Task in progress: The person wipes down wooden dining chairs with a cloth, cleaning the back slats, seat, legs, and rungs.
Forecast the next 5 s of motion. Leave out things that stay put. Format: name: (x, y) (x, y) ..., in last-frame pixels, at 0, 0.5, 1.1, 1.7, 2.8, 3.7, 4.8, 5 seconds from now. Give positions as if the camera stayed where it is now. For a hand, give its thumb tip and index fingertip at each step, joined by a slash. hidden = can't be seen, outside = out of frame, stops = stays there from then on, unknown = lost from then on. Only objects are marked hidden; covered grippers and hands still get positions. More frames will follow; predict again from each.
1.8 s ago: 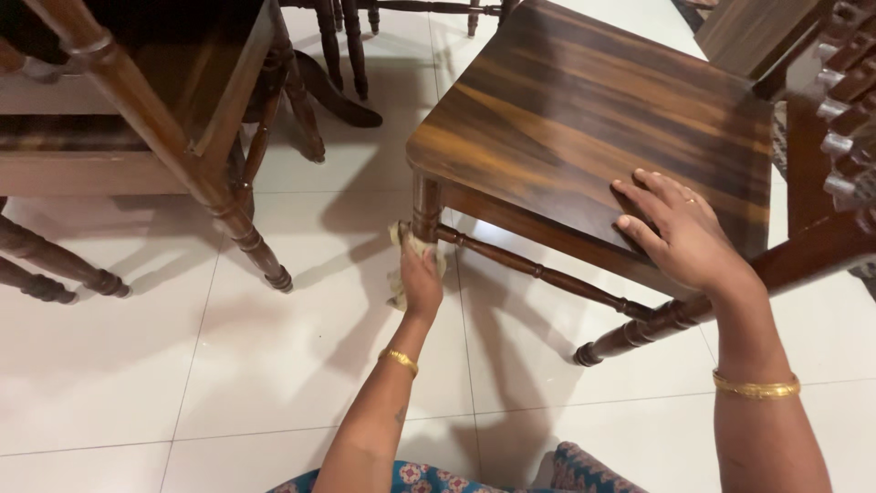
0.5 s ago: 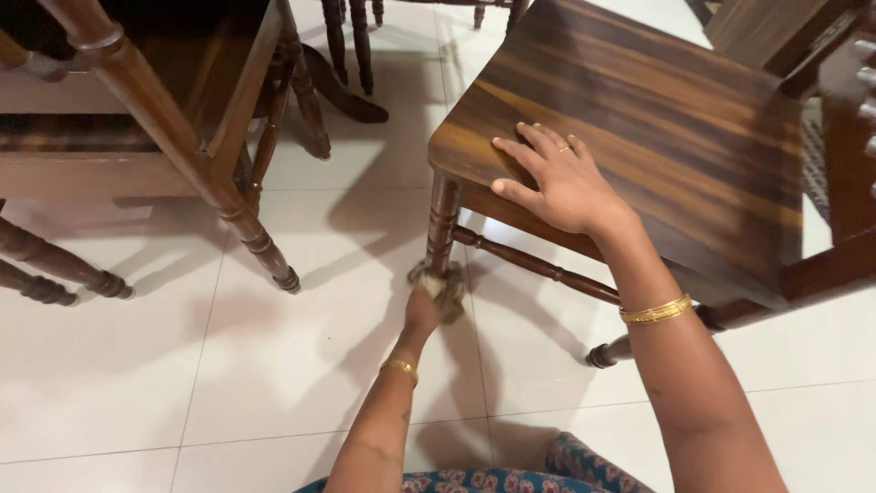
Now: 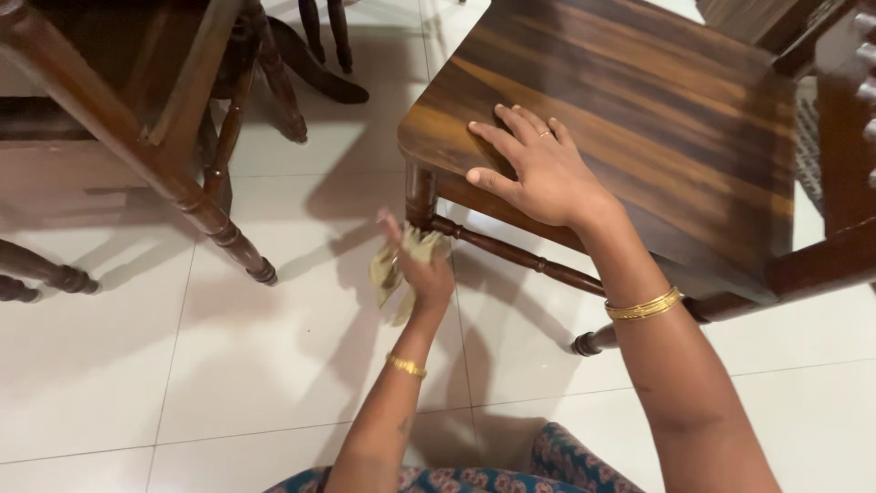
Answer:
beige cleaning cloth: (405, 264) (415, 268) (410, 284) (416, 266) (401, 273) (400, 277) (416, 211) (423, 224)
left hand: (438, 245)/(391, 224) (432, 257)/(406, 242) (406, 276)/(394, 262) (424, 205)/(433, 214) (412, 271)/(394, 267) (430, 293)/(423, 283) (441, 206)/(399, 194) (430, 232)/(401, 212)

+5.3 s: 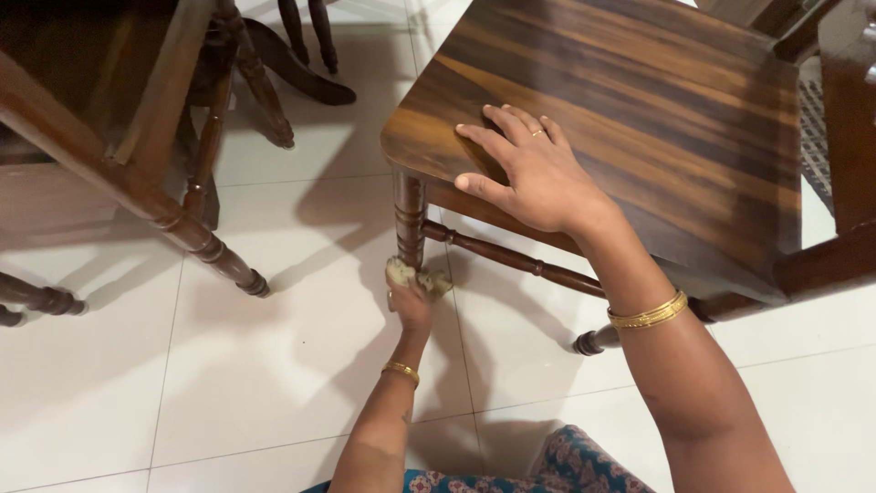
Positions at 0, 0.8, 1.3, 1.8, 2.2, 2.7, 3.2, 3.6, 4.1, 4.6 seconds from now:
beige cleaning cloth: (415, 279) (354, 220) (435, 239) (493, 275) (458, 247) (440, 200) (532, 239) (589, 270) (640, 289) (677, 309)
left hand: (413, 280)/(395, 264) (379, 221)/(340, 205) (489, 219)/(461, 182) (476, 278)/(470, 225) (439, 263)/(467, 243) (535, 255)/(514, 186) (552, 249)/(531, 182) (549, 240)/(528, 181) (548, 233)/(523, 182) (545, 228)/(521, 182)
right hand: (460, 185)/(464, 127) (463, 183)/(468, 125) (463, 179)/(468, 121) (473, 196)/(471, 166) (454, 296)/(449, 265) (454, 258)/(441, 218) (538, 264)/(534, 246) (596, 278)/(590, 257) (644, 295)/(646, 274) (681, 305)/(692, 287)

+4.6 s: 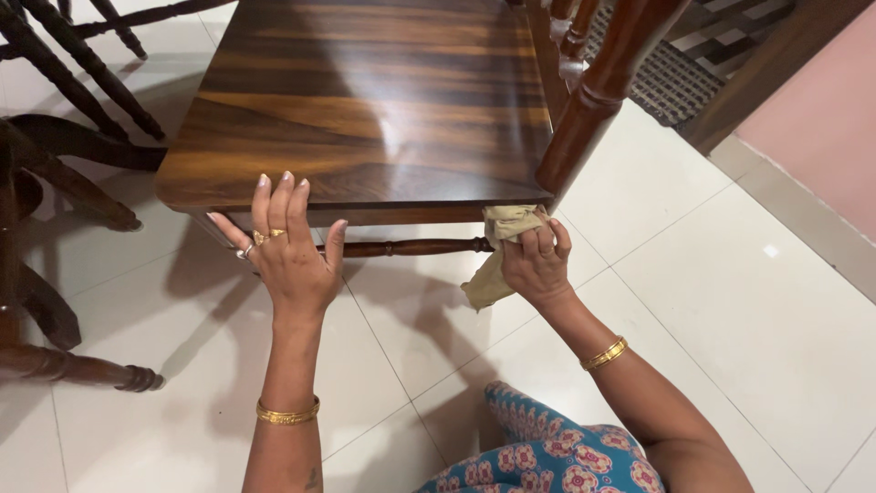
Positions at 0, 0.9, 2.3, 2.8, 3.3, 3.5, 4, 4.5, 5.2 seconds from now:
beige cleaning cloth: (504, 238) (459, 262) (510, 304) (511, 281) (494, 313) (508, 286) (489, 289) (523, 248) (529, 127)
left hand: (345, 217)/(307, 185) (351, 218)/(303, 184) (427, 223)/(422, 187) (427, 222)/(419, 188) (430, 222)/(421, 186) (432, 223)/(423, 186) (431, 222)/(422, 188) (433, 221)/(423, 188) (412, 253)/(407, 189)
right hand: (507, 234)/(506, 216) (464, 277)/(459, 260) (524, 296)/(511, 289) (526, 231)/(508, 231) (510, 278)/(496, 271) (526, 247)/(509, 237) (514, 267)/(502, 259) (534, 249)/(526, 228) (502, 172)/(499, 142)

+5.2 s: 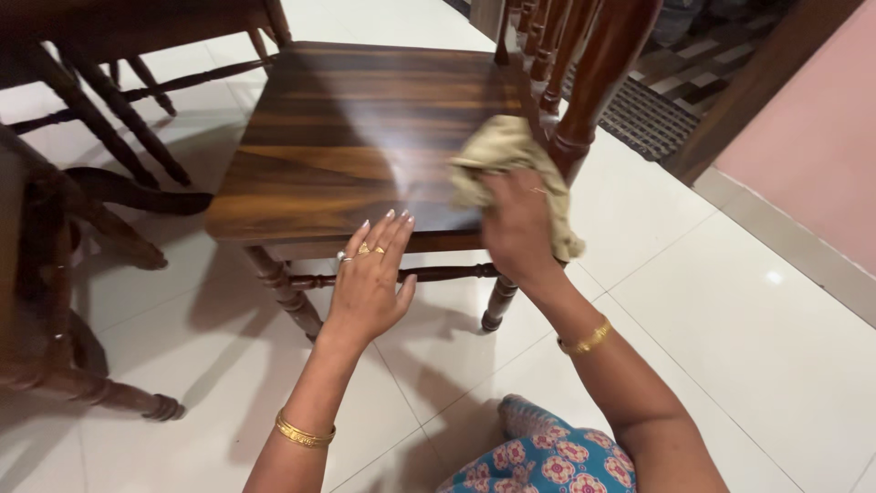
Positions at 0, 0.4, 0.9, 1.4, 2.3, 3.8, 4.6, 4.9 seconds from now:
beige cleaning cloth: (509, 162) (390, 160) (327, 142) (351, 151) (463, 81) (365, 138) (267, 120) (295, 100)
left hand: (411, 274)/(406, 217) (366, 264)/(312, 205) (360, 259)/(308, 206) (383, 206)/(358, 148) (494, 105)/(485, 77) (368, 176)/(363, 124) (331, 168)/(277, 109) (337, 185)/(303, 128)
right hand: (488, 200)/(484, 175) (359, 187)/(343, 170) (351, 73)/(340, 47) (425, 182)/(424, 155) (442, 197)/(435, 178) (426, 179)/(417, 162) (266, 140)/(243, 126) (289, 92)/(266, 79)

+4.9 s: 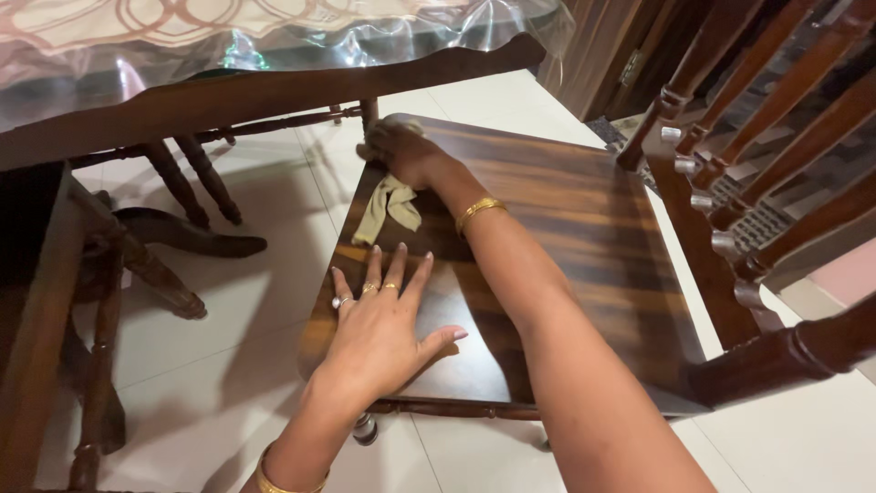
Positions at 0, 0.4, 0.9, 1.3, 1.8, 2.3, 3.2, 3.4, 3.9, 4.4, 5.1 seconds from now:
beige cleaning cloth: (389, 178) (443, 149) (570, 166) (584, 197) (595, 249) (597, 308) (484, 345) (429, 341) (588, 262) (459, 277) (538, 175)
left hand: (463, 332)/(425, 249) (460, 336)/(432, 260) (460, 340)/(438, 267) (459, 333)/(437, 273) (458, 323)/(435, 268) (455, 323)/(433, 268) (450, 301)/(434, 255) (428, 283)/(418, 236) (427, 335)/(409, 270) (427, 330)/(405, 256) (437, 354)/(415, 279)
right hand: (385, 170)/(362, 152) (461, 139)/(447, 118) (590, 159)/(588, 137) (613, 197)/(616, 163) (625, 254)/(640, 238) (631, 301)/(633, 308) (452, 370)/(460, 348) (393, 367)/(406, 350) (579, 254)/(588, 246) (436, 294)/(436, 253) (534, 165)/(538, 148)

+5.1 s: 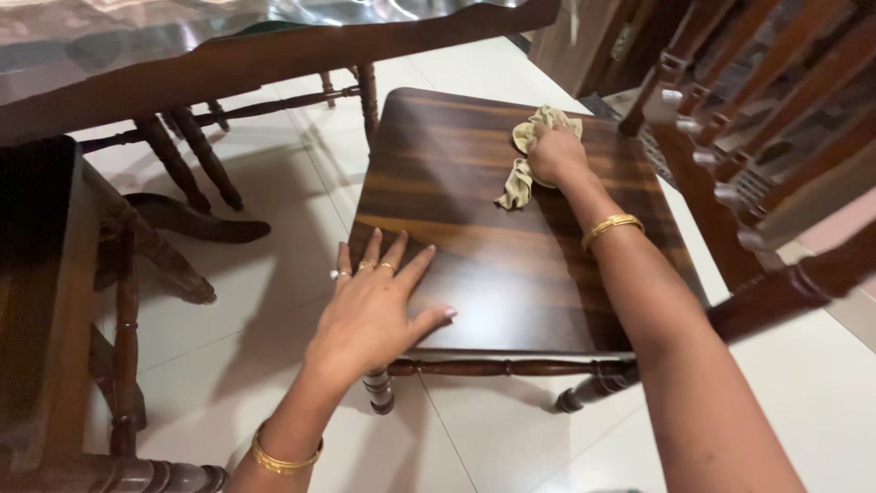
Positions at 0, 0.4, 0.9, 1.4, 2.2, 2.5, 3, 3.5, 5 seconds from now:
beige cleaning cloth: (537, 148) (467, 128) (415, 150) (396, 204) (435, 302) (445, 309) (624, 319) (496, 267) (604, 161)
left hand: (453, 312)/(427, 244) (451, 308)/(426, 245) (449, 305)/(424, 242) (434, 267)/(397, 202) (422, 252)/(395, 199) (426, 253)/(407, 198) (440, 258)/(414, 214) (453, 265)/(430, 216) (467, 299)/(444, 243)
right hand: (533, 138)/(536, 122) (455, 120)/(456, 103) (406, 151)/(387, 125) (394, 213)/(371, 185) (391, 336)/(394, 318) (414, 334)/(423, 326) (653, 325)/(639, 320) (484, 316)/(475, 280) (607, 163)/(611, 137)

